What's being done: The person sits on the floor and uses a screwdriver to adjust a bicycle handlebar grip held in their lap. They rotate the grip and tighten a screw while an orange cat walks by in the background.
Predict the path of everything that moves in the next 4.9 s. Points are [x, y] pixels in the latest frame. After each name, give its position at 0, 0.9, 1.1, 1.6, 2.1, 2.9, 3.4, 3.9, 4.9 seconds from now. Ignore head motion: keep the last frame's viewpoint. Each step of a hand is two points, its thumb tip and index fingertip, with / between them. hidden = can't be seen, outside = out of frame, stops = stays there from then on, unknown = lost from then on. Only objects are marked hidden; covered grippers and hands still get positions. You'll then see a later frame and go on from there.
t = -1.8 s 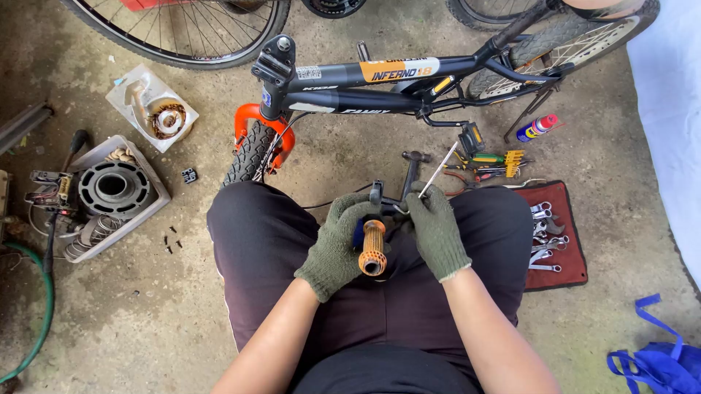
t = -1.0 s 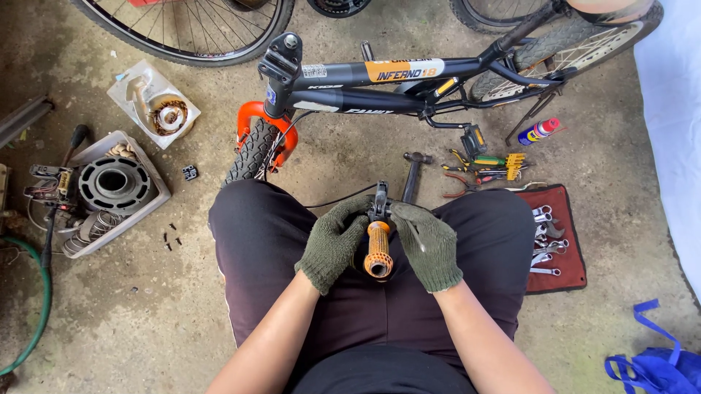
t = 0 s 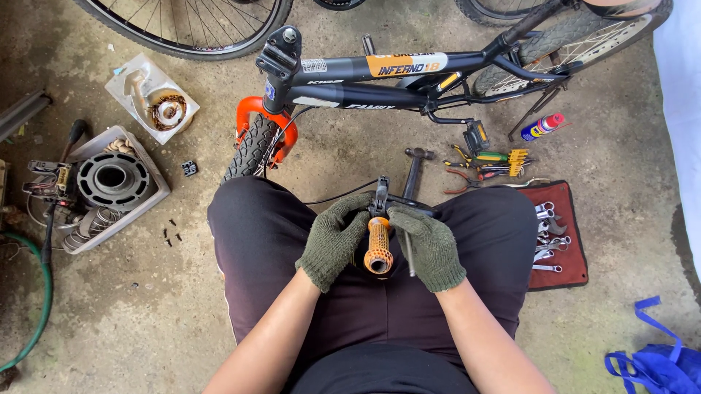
long silver L-shaped hex key: [409, 247] [432, 252] [422, 263] [411, 257] [412, 256] [379, 277] [386, 272] [423, 255] [417, 258]
left hand: [371, 217]/[377, 204] [370, 217]/[376, 205] [372, 218]/[378, 205] [374, 219]/[378, 207] [377, 219]/[379, 207] [375, 215]/[378, 204] [379, 216]/[381, 204] [380, 218]/[381, 207] [385, 221]/[384, 210]
right hand: [397, 232]/[393, 215] [403, 223]/[398, 211] [386, 222]/[390, 201] [379, 231]/[387, 204] [393, 236]/[395, 202] [388, 258]/[390, 202] [378, 226]/[396, 190] [400, 228]/[408, 193] [397, 226]/[394, 206]

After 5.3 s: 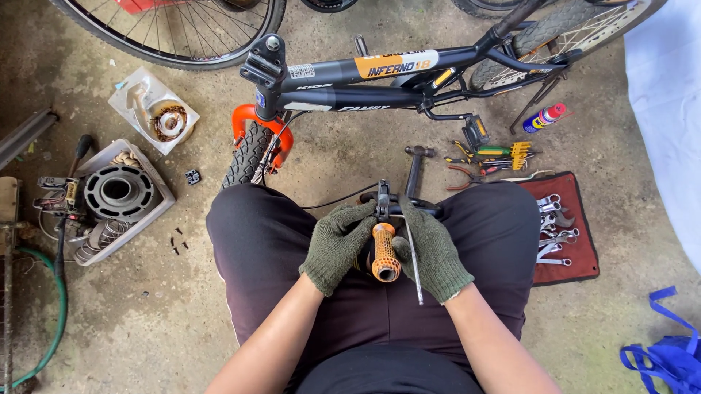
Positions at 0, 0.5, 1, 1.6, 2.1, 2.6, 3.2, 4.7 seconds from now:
long silver L-shaped hex key: [414, 257] [415, 261] [401, 264] [409, 261] [410, 261] [403, 254] [399, 227] hidden
left hand: [377, 220]/[377, 209] [381, 220]/[379, 209] [372, 233]/[370, 201] [429, 297]/[393, 196] [420, 312]/[383, 201] [416, 286]/[350, 195] [407, 247]/[342, 173] [406, 240]/[360, 192]
right hand: [387, 237]/[399, 203] [388, 226]/[396, 208] [376, 227]/[385, 213] [380, 219]/[386, 213] [384, 217]/[385, 224] [387, 231]/[380, 211] [389, 235]/[390, 210] [392, 154]/[404, 114]

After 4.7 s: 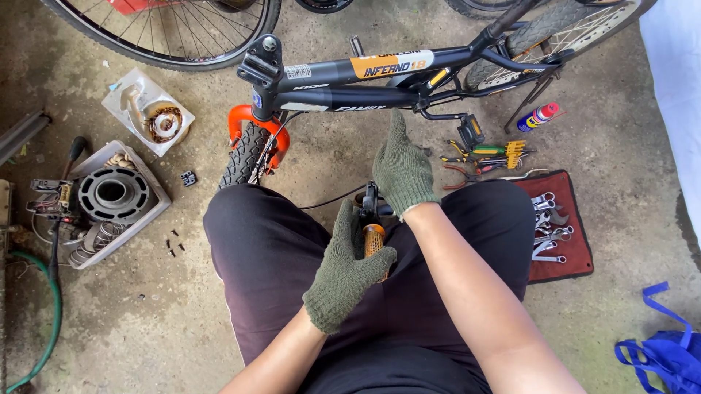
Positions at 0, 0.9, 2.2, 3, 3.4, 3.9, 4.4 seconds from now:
long silver L-shaped hex key: hidden hidden [451, 211] [467, 197] [444, 199] [420, 182] [409, 183]
black bicycle handlebar with orange grip: [373, 229] [379, 235] [388, 237] [388, 233] stops
left hand: [402, 240]/[355, 191] [409, 242]/[354, 194] [381, 236]/[384, 203] [383, 225]/[382, 204] [381, 226]/[381, 204] [377, 223]/[376, 201] [378, 219]/[371, 189]
right hand: [387, 151]/[399, 110] [391, 195]/[398, 190] [444, 202]/[427, 195] [453, 186]/[442, 189] [426, 193]/[415, 208] [406, 182]/[395, 185] [405, 187]/[390, 188]

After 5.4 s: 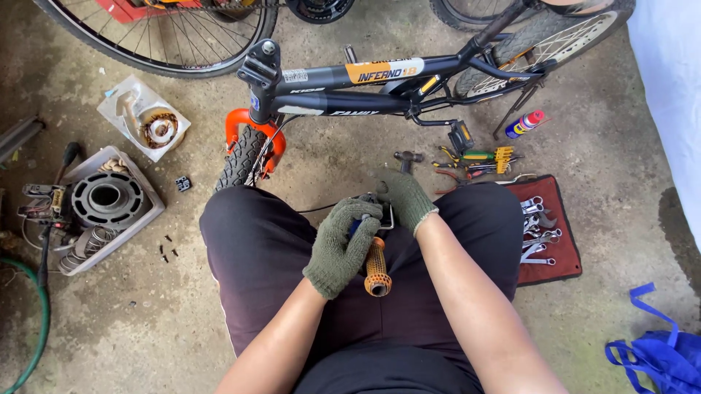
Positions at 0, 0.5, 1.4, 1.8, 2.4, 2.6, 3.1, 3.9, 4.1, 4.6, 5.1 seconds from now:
long silver L-shaped hex key: [391, 210] [397, 186] [419, 224] [402, 252] [405, 277] [407, 275] [407, 276] [417, 270] [428, 257] [422, 259] [413, 265]
black bicycle handlebar with orange grip: [376, 241] [374, 238] [376, 241] [377, 241] [377, 242] [375, 242] [376, 244] [385, 250] [389, 246] [369, 234] [369, 235]
left hand: [374, 216]/[378, 209] [377, 211]/[380, 207] [369, 213]/[374, 195] [374, 211]/[377, 182] [366, 215]/[381, 191] [365, 217]/[382, 193] [368, 219]/[382, 192] [378, 230]/[393, 203] [379, 226]/[399, 210] [377, 215]/[377, 211] [369, 213]/[378, 210]
right hand: [380, 181]/[381, 180] [391, 199]/[388, 208] [397, 227]/[396, 216] [388, 240]/[387, 221] [386, 240]/[384, 224] [381, 243]/[380, 225] [378, 240]/[379, 222] [384, 240]/[382, 218] [402, 238]/[397, 217] [392, 236]/[387, 217] [388, 238]/[383, 219]

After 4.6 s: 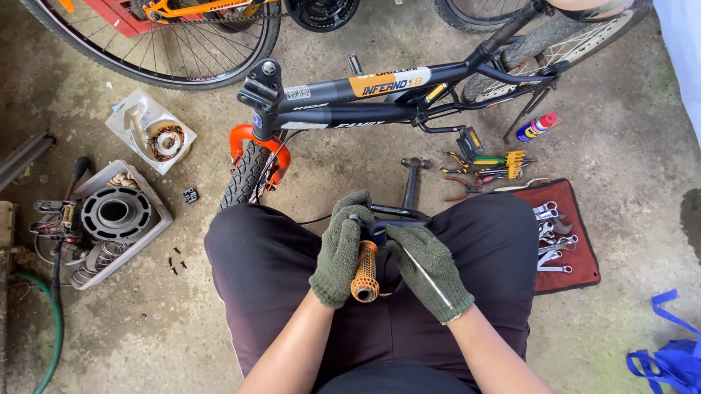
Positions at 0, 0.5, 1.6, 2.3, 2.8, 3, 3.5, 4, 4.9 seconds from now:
long silver L-shaped hex key: [423, 271] [414, 278] [430, 274] [398, 287] [393, 287] [392, 290] [431, 234] [427, 220] [425, 233]
black bicycle handlebar with orange grip: [368, 246] [368, 248] [377, 249] [366, 246] [366, 243] [369, 244] [360, 247] [353, 246] [363, 245]
left hand: [375, 228]/[376, 222] [366, 225]/[377, 222] [367, 232]/[383, 228] [368, 231]/[374, 222] [376, 232]/[375, 221] [377, 233]/[376, 222] [370, 228]/[371, 217] [355, 221]/[360, 215] [356, 221]/[367, 221]
right hand: [392, 247]/[386, 229] [388, 249]/[382, 230] [397, 245]/[393, 229] [380, 251]/[379, 225] [368, 251]/[370, 223] [372, 253]/[368, 224] [393, 224]/[390, 222] [398, 231]/[392, 236] [381, 243]/[372, 233]

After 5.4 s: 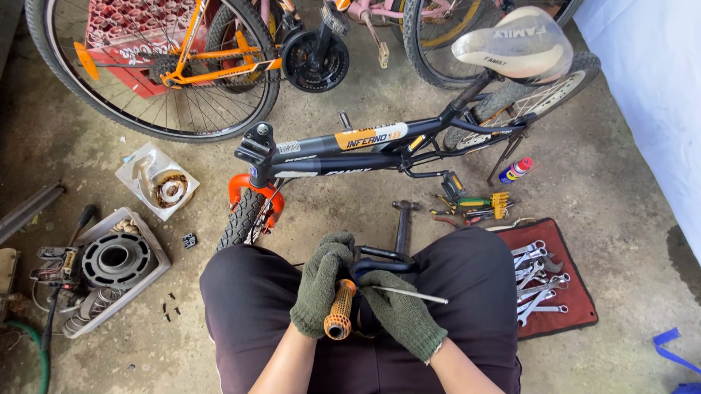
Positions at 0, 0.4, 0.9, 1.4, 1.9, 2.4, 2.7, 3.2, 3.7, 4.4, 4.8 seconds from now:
long silver L-shaped hex key: [403, 292] [414, 284] [402, 283] [392, 299] [380, 279] [360, 271] [380, 279] [380, 281] [380, 280] [378, 296] [379, 284]
black bicycle handlebar with orange grip: [347, 285] [349, 283] [351, 282] [352, 280] [351, 279] [351, 282] [355, 285] [361, 290] [358, 291] stops
left hand: [341, 264]/[351, 263] [353, 264]/[356, 262] [343, 258]/[356, 260] [360, 259]/[354, 255] [356, 257]/[354, 255] [351, 256]/[353, 257] [361, 262]/[355, 267] [363, 266]/[362, 268] [361, 269]/[365, 269] [353, 272]/[366, 271] [348, 270]/[366, 269]
right hand: [367, 294]/[361, 281] [366, 275]/[367, 267] [369, 273]/[364, 259] [370, 278]/[365, 262] [367, 279]/[366, 262] [367, 278]/[364, 263] [370, 286]/[369, 265] [370, 286]/[373, 274] [370, 273]/[373, 267] [369, 293]/[364, 272] [363, 288]/[363, 265]

